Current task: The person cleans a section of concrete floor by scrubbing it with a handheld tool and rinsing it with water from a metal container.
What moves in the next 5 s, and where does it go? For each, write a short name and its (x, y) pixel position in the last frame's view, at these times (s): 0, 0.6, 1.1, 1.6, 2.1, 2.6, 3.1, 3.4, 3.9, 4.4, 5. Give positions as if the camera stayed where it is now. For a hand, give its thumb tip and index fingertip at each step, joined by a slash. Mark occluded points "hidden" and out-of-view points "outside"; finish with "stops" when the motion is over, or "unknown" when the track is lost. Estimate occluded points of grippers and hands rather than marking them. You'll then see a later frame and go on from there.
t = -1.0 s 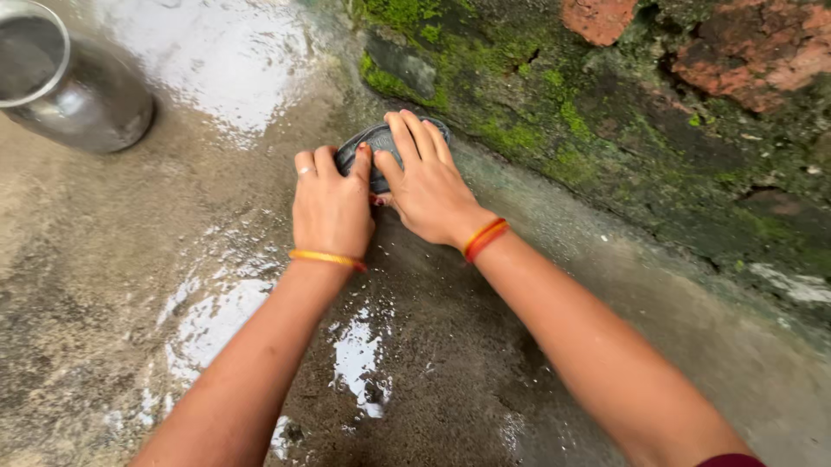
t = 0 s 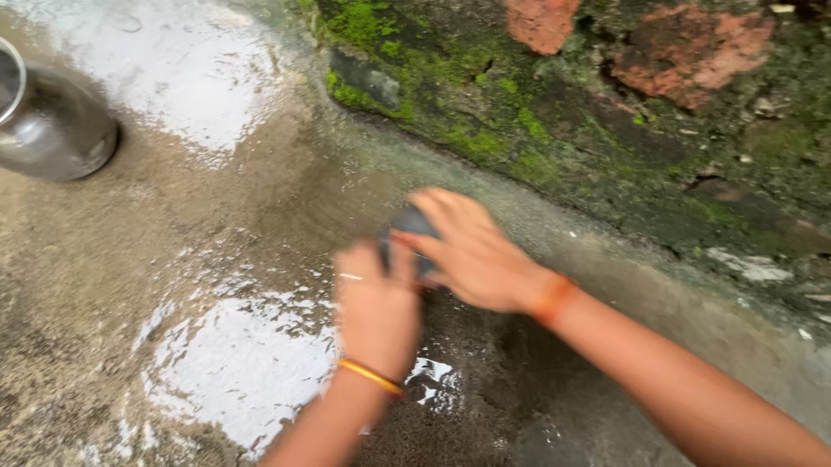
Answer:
grey oval scrub brush with red bristles: (413, 241) (369, 200) (371, 199) (371, 199) (371, 199) (371, 199) (371, 199) (371, 199) (371, 199) (397, 166) (373, 255)
steel bucket with handle: hidden hidden hidden outside outside outside (100, 273) (109, 242) (14, 263) stops
left hand: (403, 270)/(397, 236) (351, 245)/(346, 186) (190, 220)/(154, 154) outside outside outside (120, 222)/(130, 197) (35, 246)/(60, 228) outside (356, 207)/(352, 152) (328, 273)/(335, 220)
right hand: (425, 283)/(403, 234) (367, 246)/(363, 180) (215, 226)/(170, 151) outside outside outside (141, 230)/(150, 192) (102, 257)/(106, 213) (167, 280)/(72, 225) (371, 201)/(361, 156) (358, 287)/(344, 223)

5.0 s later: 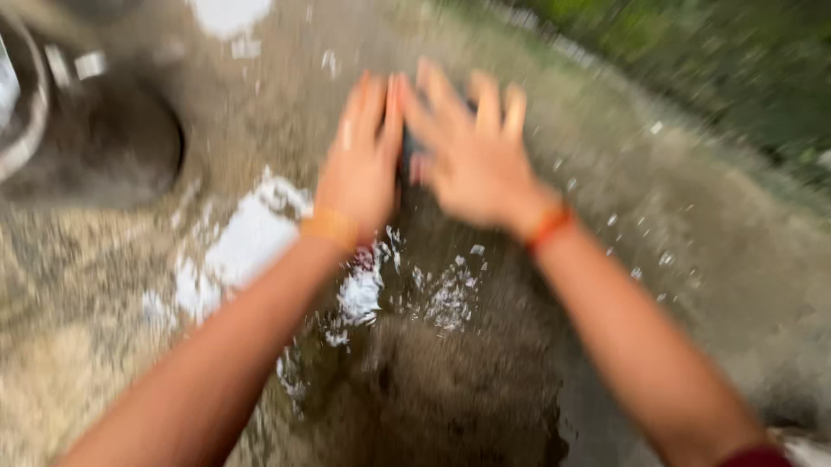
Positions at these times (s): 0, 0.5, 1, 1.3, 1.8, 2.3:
grey oval scrub brush with red bristles: (439, 134) (470, 203) (492, 102) (540, 181) (577, 104) (558, 95)
left hand: (383, 157)/(396, 93) (432, 232)/(428, 163) (451, 127)/(448, 102) (507, 213)/(491, 150) (537, 134)/(528, 87) (512, 139)/(497, 82)
right hand: (416, 172)/(408, 95) (449, 245)/(440, 172) unknown

